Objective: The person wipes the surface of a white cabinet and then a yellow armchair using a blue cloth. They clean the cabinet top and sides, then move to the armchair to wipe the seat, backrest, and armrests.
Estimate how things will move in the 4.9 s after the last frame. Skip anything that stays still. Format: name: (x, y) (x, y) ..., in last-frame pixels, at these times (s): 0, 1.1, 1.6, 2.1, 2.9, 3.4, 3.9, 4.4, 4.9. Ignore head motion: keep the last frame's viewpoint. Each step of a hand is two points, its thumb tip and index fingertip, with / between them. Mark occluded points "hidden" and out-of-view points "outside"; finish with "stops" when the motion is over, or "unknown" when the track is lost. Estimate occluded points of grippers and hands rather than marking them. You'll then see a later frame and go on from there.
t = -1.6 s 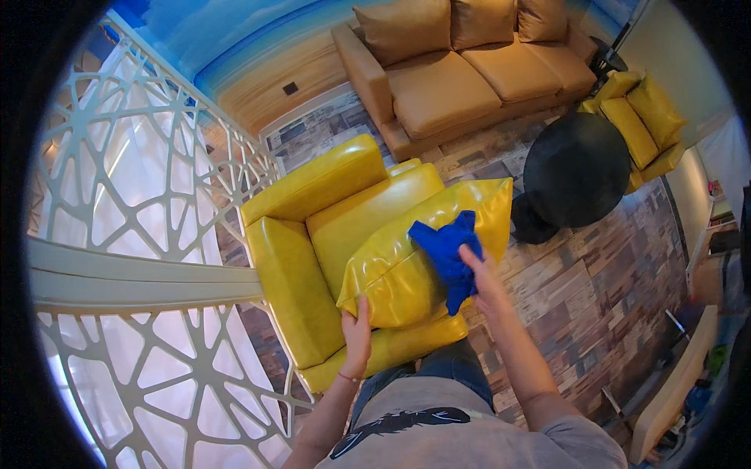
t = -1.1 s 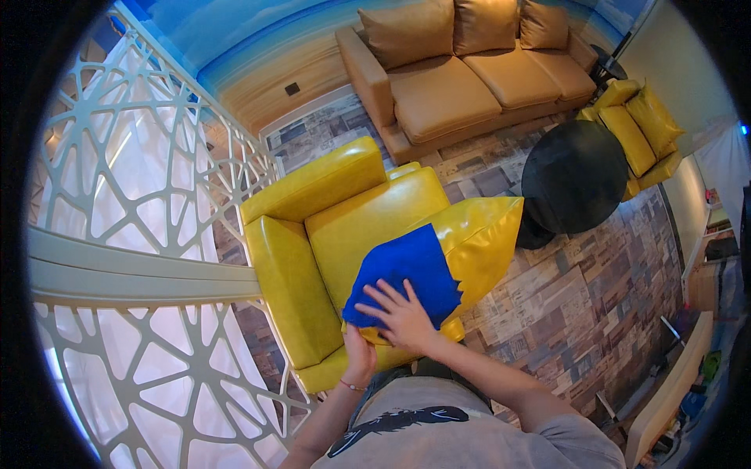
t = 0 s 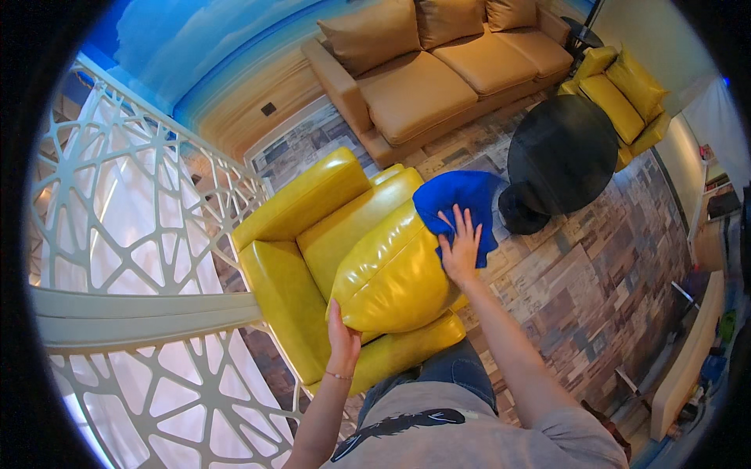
blue cleaning cloth: (459, 208) (428, 182) (411, 168) (388, 242) (444, 241) (481, 312) (398, 285) (373, 274) (371, 311)
yellow leather throw pillow: (405, 265) (388, 238) (384, 229) (364, 256) (365, 270) (396, 315) (393, 305) stops
left hand: (327, 301)/(342, 290) (325, 264)/(341, 253) (301, 228)/(322, 221) (284, 292)/(293, 292) (348, 323)/(365, 318) (344, 364)/(355, 365) (399, 339)/(393, 315) (398, 304)/(375, 277) (388, 344)/(364, 325)
right hand: (435, 238)/(443, 212) (417, 190)/(424, 176) (392, 173)/(398, 172) (379, 279)/(372, 258) (436, 232)/(446, 245) (473, 309)/(485, 319) (418, 339)/(405, 325) (395, 301)/(380, 283) (398, 329)/(380, 321)

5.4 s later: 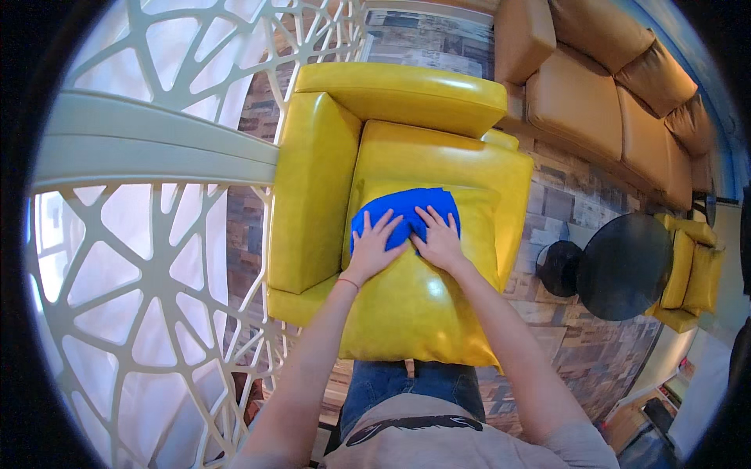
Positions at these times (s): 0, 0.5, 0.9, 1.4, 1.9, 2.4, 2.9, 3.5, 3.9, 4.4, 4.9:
blue cleaning cloth: (405, 216) (401, 314) (431, 229) (447, 200) (464, 269) (432, 257) (414, 312) (479, 300) (487, 305) (575, 322) (557, 237)
yellow leather throw pillow: (420, 276) (420, 276) (420, 276) (420, 276) (420, 276) (420, 276) (420, 276) (420, 276) (422, 272) (431, 317) (443, 227)
left hand: (402, 256)/(396, 221) (400, 362)/(403, 326) (423, 264)/(436, 233) (452, 220)/(449, 208) (473, 311)/(487, 285) (434, 296)/(434, 263) (402, 359)/(422, 331) (475, 349)/(494, 322) (358, 345)/(340, 323) (297, 312)/(310, 306) (352, 166)/(359, 175)
right hand: (410, 241)/(416, 227) (421, 358)/(407, 326) (440, 261)/(443, 237) (463, 218)/(467, 204) (476, 309)/(484, 289) (434, 291)/(438, 261) (430, 362)/(428, 327) (493, 333)/(504, 317) (490, 343)/(492, 339) (584, 340)/(573, 325) (517, 262)/(539, 249)

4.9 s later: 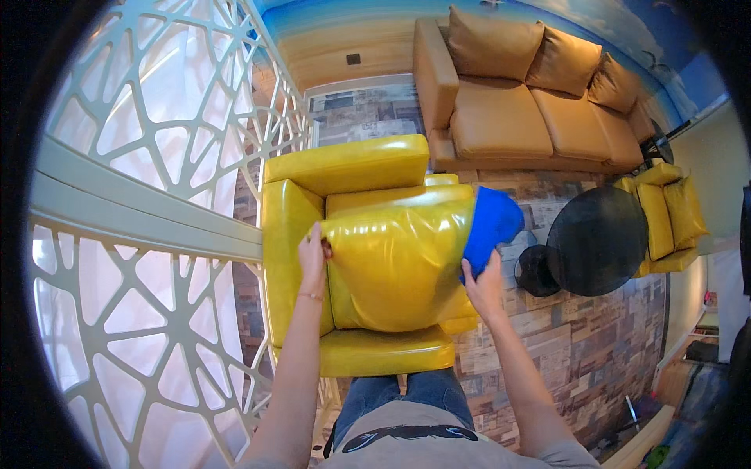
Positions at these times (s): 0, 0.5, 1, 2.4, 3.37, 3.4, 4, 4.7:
blue cleaning cloth: (490, 230) (399, 245) (396, 244) (385, 173) (413, 172) (419, 173) (419, 291) (378, 260)
yellow leather throw pillow: (401, 258) (395, 227) (396, 220) stops
left hand: (317, 226)/(325, 233) (384, 276)/(402, 250) (392, 276)/(405, 247) (397, 193)/(390, 170) (417, 201)/(420, 180) (424, 198)/(428, 177) (418, 318)/(429, 298) (378, 290)/(370, 267)
right hand: (463, 261)/(481, 246) (421, 283)/(421, 277) (417, 281)/(407, 254) (404, 189)/(397, 168) (422, 198)/(426, 177) (429, 195)/(434, 175) (420, 317)/(434, 296) (390, 283)/(380, 264)

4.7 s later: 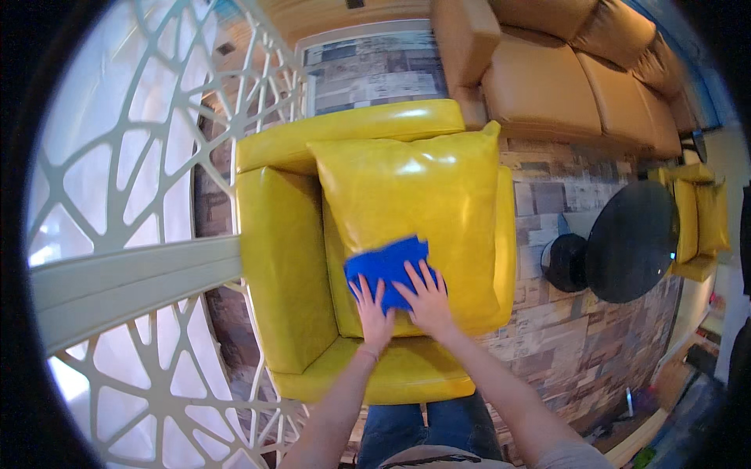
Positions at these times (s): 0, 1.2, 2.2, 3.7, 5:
blue cleaning cloth: (392, 272) (384, 325) (491, 294) (385, 330) (333, 322)
yellow leather throw pillow: (413, 225) (413, 225) (413, 225) (312, 262) (303, 282)
left hand: (391, 307)/(381, 280) (396, 342)/(381, 325) (482, 325)/(502, 312) (290, 365)/(290, 358) (316, 357)/(292, 333)
right hand: (407, 305)/(395, 283) (400, 342)/(393, 329) (497, 305)/(496, 305) (408, 360)/(413, 345) (348, 370)/(352, 343)

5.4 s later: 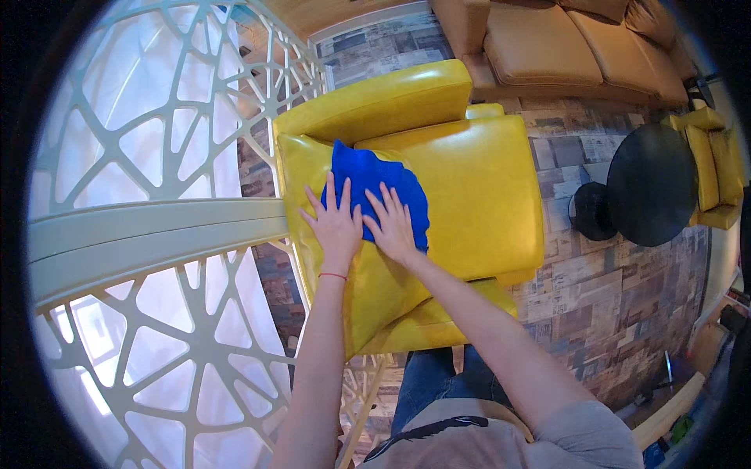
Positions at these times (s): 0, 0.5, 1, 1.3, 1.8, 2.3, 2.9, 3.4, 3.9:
blue cleaning cloth: (377, 196) (389, 259) (432, 209) (473, 196) (464, 188) (460, 162) (478, 159) (483, 207) (461, 155)
left hand: (357, 209)/(348, 183) (379, 304)/(366, 280) (413, 205)/(413, 204) (439, 218)/(439, 212) (473, 216)/(468, 196) (467, 187)/(464, 171) (473, 165)/(477, 149) (482, 235)/(486, 199) (458, 161)/(450, 144)
right hand: (365, 223)/(369, 196) (408, 305)/(411, 274) (467, 241)/(471, 222) (504, 228)/(503, 209) (478, 229)/(478, 203) (472, 201)/(474, 176) (482, 173)/(487, 154) (489, 235)/(491, 208) (468, 172)/(468, 151)

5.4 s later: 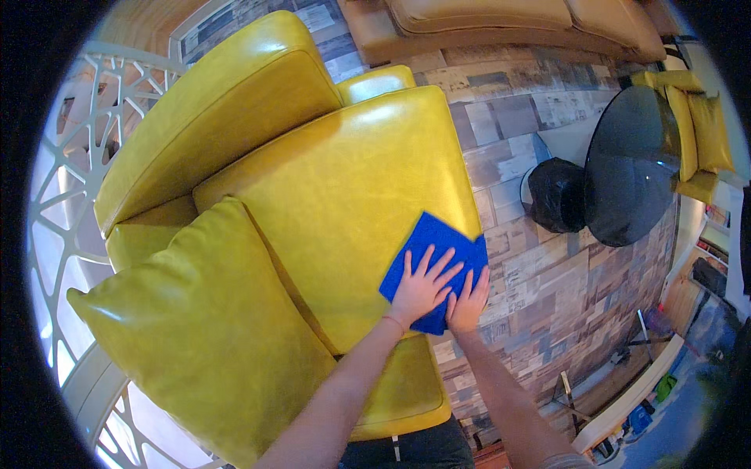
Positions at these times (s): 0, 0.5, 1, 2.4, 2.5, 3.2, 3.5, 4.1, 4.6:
blue cleaning cloth: (433, 270) (346, 239) (394, 128) (432, 257) (419, 288) (352, 273) (387, 318) (384, 404) (335, 412)
left hand: (449, 289)/(459, 263) (350, 253)/(332, 229) (403, 126)/(393, 97) (418, 281)/(414, 253) (408, 315)/(404, 289) (348, 285)/(330, 266) (382, 341)/(378, 322) (385, 426)/(376, 399) (333, 424)/(312, 402)
right hand: (449, 290)/(469, 268) (362, 259)/(359, 229) (412, 121)/(427, 97) (441, 268)/(465, 246) (430, 304)/(449, 280) (364, 287)/(355, 273) (392, 331)/(385, 321) (389, 414)/(388, 396) (335, 421)/(328, 403)

